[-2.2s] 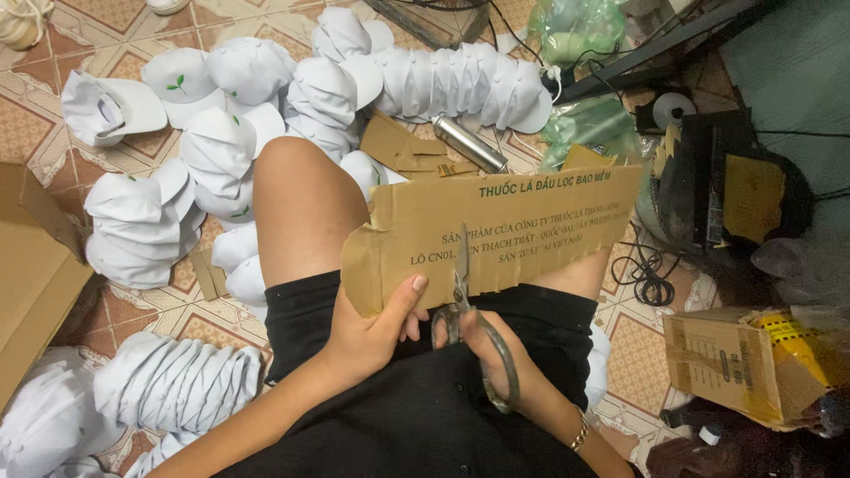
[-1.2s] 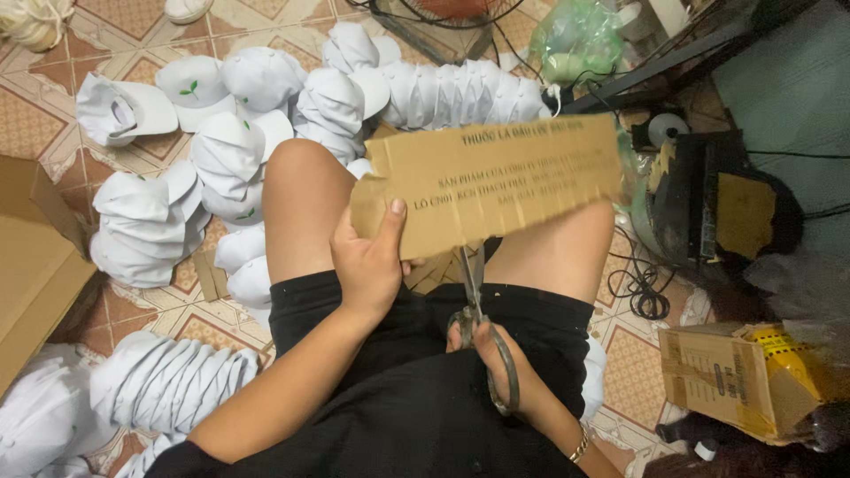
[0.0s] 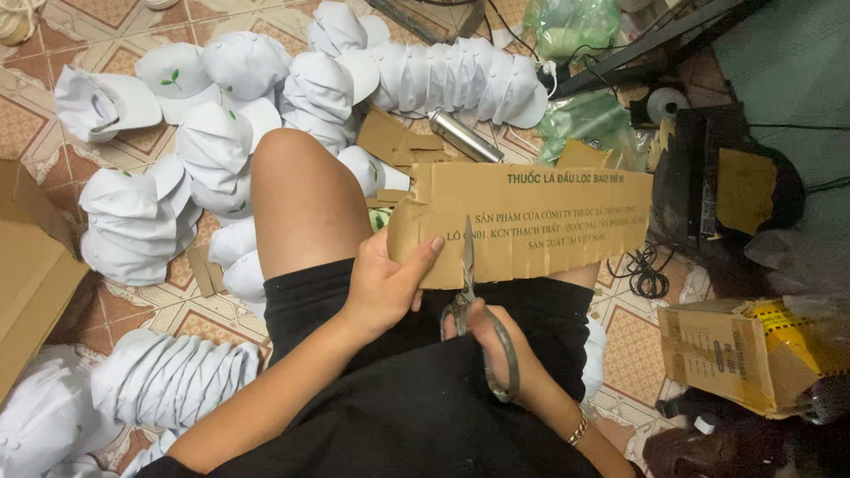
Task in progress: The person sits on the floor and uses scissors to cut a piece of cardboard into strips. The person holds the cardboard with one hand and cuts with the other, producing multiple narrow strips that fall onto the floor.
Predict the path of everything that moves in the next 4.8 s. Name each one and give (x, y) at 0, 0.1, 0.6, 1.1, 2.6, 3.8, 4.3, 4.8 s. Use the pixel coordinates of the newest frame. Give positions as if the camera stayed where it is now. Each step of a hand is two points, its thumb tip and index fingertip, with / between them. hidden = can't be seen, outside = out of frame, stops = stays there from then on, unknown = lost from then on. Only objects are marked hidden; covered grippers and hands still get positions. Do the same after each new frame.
printed brown cardboard sheet: (521, 223) (521, 224) (515, 233) (529, 222) (272, 189) (285, 228) (277, 233) (302, 211)
large metal scissors: (470, 303) (469, 301) (470, 301) (479, 306) (463, 300) (476, 286) (477, 278) (486, 253)
left hand: (437, 243)/(439, 244) (439, 242)/(441, 249) (439, 251)/(441, 257) (434, 236)/(438, 242) (404, 212)/(395, 193) (422, 275)/(424, 262) (421, 282)/(425, 273) (436, 268)/(440, 263)
right hand: (483, 301)/(453, 346) (467, 304)/(451, 344) (467, 302)/(449, 344) (480, 337)/(468, 345) (460, 317)/(440, 322) (482, 288)/(442, 319) (479, 274)/(438, 305) (488, 242)/(444, 266)

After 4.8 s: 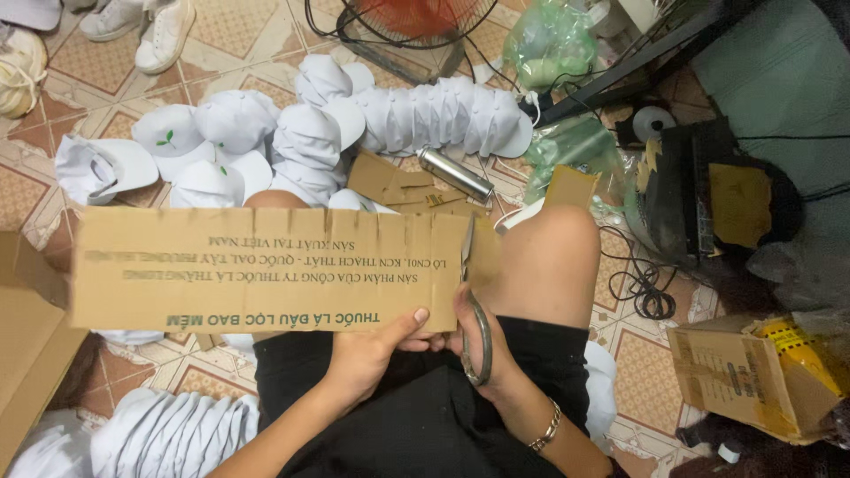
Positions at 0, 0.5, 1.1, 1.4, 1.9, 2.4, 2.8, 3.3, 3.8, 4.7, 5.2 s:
printed brown cardboard sheet: (282, 268) (291, 236) (321, 140) (393, 64) (356, 43) (340, 75) (341, 61) (331, 70) (337, 69) (333, 83) (348, 78)
large metal scissors: (467, 295) (460, 275) (554, 213) (570, 100) (502, 150) (478, 160) (488, 146) (482, 148) (486, 146) (485, 144) (484, 161)
left hand: (417, 315)/(423, 308) (423, 283)/(421, 286) (460, 203)/(457, 205) (463, 90)/(480, 106) (426, 51)/(431, 60) (419, 94)/(425, 103) (425, 81)/(432, 90) (424, 89)/(430, 98) (432, 90)/(439, 99) (438, 106)/(445, 119) (437, 102)/(442, 111)
right hand: (467, 286)/(429, 309) (454, 264)/(440, 301) (531, 215)/(516, 227) (529, 116)/(538, 126) (496, 155)/(483, 165) (471, 163)/(456, 192) (486, 143)/(457, 180) (483, 148)/(456, 184) (484, 143)/(460, 180) (486, 139)/(466, 185) (474, 156)/(468, 195)

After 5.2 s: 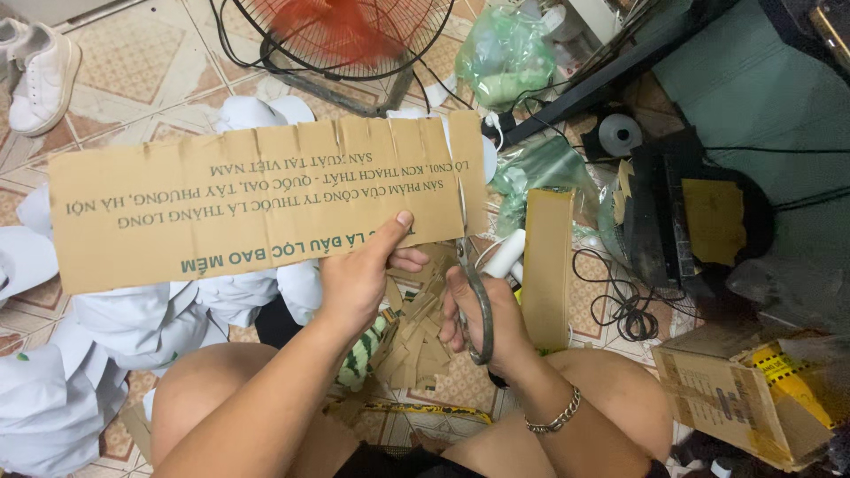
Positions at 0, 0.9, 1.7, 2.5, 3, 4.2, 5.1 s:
printed brown cardboard sheet: (270, 202) (261, 201) (275, 208) (271, 181) (248, 187) (276, 198) (244, 164)
large metal scissors: (467, 270) (457, 279) (462, 273) (464, 271) (441, 299) (450, 279) (471, 266)
left hand: (401, 219)/(407, 218) (405, 215)/(415, 217) (411, 224)/(418, 226) (353, 194)/(394, 215) (347, 188)/(366, 199) (388, 205)/(402, 214) (356, 194)/(364, 203)
right hand: (456, 271)/(452, 311) (459, 289)/(437, 323) (455, 279)/(445, 319) (451, 283)/(454, 320) (440, 312)/(430, 343) (435, 291)/(442, 329) (452, 268)/(461, 301)

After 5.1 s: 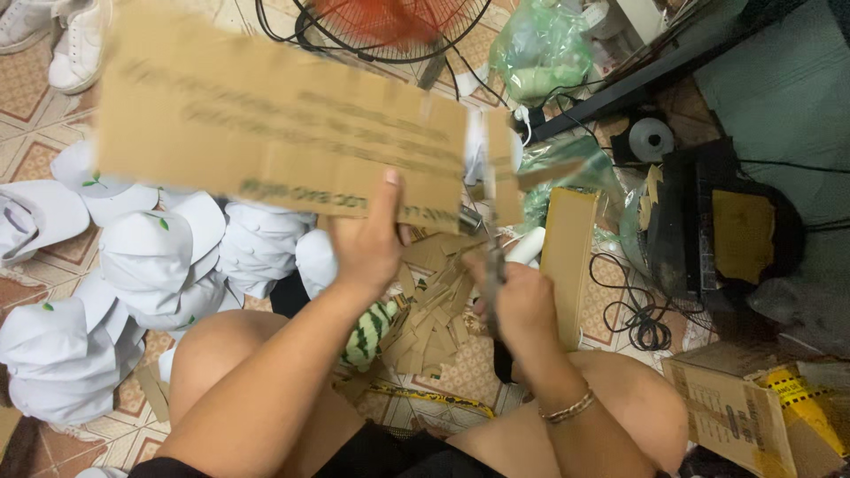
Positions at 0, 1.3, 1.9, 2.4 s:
printed brown cardboard sheet: (286, 133) (325, 167) (294, 153) (395, 164)
large metal scissors: (494, 259) (475, 261) (484, 260) (551, 218)
left hand: (392, 174)/(398, 184) (424, 190)/(437, 202) (384, 175)/(414, 193) (414, 200)/(455, 207)
right hand: (475, 258)/(481, 292) (467, 267)/(457, 309) (470, 267)/(462, 291) (503, 231)/(504, 227)

